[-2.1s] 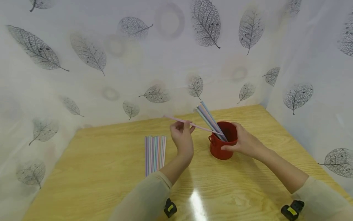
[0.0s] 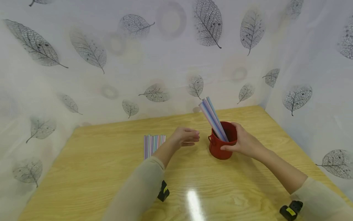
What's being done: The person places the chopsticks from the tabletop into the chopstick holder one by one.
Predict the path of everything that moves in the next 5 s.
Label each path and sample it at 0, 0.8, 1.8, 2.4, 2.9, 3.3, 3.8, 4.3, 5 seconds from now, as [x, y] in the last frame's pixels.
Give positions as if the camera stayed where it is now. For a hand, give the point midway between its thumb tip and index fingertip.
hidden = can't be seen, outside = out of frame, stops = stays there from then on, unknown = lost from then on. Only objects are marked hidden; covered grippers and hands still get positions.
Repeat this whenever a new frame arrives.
purple straw-like chopstick: [145, 151] [145, 151] [145, 151] [145, 151] [145, 167] [142, 167] [142, 165] [143, 164] [155, 157]
purple straw-like chopstick: [147, 151] [147, 151] [147, 151] [147, 151] [147, 151] [143, 169] [147, 168] stops
left hand: [198, 133] [173, 142] [145, 146] [145, 151] [145, 152] [145, 152] [143, 151] [144, 149] [149, 141]

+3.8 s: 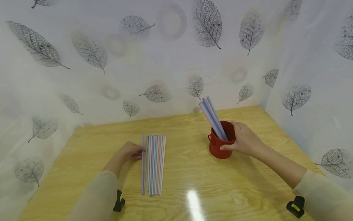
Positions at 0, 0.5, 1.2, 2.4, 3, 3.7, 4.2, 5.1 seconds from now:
purple straw-like chopstick: [143, 164] [144, 163] [155, 156] [174, 127] [188, 120] [202, 121] [209, 124] [209, 124]
left hand: [144, 151] [144, 148] [149, 140] [161, 122] [178, 113] [201, 117] [206, 123] [197, 132]

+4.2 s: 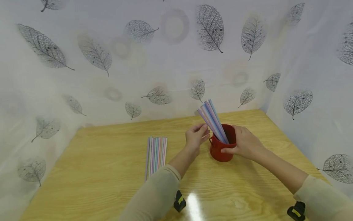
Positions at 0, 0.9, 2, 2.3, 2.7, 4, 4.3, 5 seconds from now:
purple straw-like chopstick: [148, 163] [148, 163] [148, 163] [148, 163] [149, 165] [144, 163] [147, 154] [152, 137]
left hand: [207, 125] [198, 134] [163, 143] [155, 148] [148, 155] [147, 150] [145, 142] [143, 131]

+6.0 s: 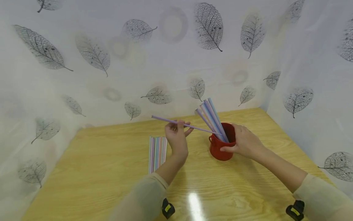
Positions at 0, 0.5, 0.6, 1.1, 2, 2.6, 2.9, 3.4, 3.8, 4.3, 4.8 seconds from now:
purple straw-like chopstick: [186, 125] [198, 127] [201, 127] [209, 128] stops
pale green straw-like chopstick: [150, 157] [150, 157] [150, 157] [150, 157] [150, 157] [150, 157] [150, 157] [150, 157] [150, 157] [150, 157] [147, 167]
left hand: [179, 119] [193, 121] [196, 122] [205, 127] [200, 137] [191, 149] [181, 150] [163, 151] [152, 151] [150, 156] [150, 156]

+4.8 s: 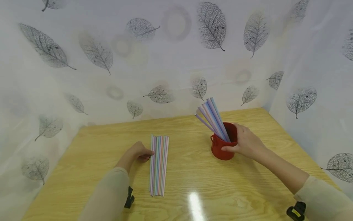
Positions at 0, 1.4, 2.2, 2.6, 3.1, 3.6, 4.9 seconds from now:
pale green straw-like chopstick: [151, 166] [160, 150] [163, 133] [169, 131] [183, 123] [190, 121] [210, 125]
left hand: [152, 155] [156, 143] [152, 131] [158, 128] [172, 120] [181, 118] [211, 128]

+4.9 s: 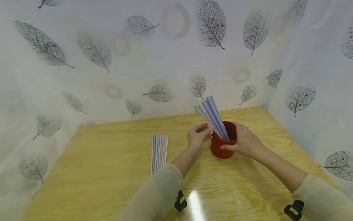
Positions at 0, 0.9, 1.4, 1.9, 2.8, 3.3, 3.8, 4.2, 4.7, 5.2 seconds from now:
pink straw-like chopstick: [152, 160] [152, 160] [152, 160] [152, 160] [152, 160] [152, 165] [149, 163] [150, 163] [157, 154] [167, 138]
left hand: [210, 126] [204, 146] [185, 149] [167, 150] [153, 153] [153, 153] [152, 153] [153, 150] [155, 141] [158, 132]

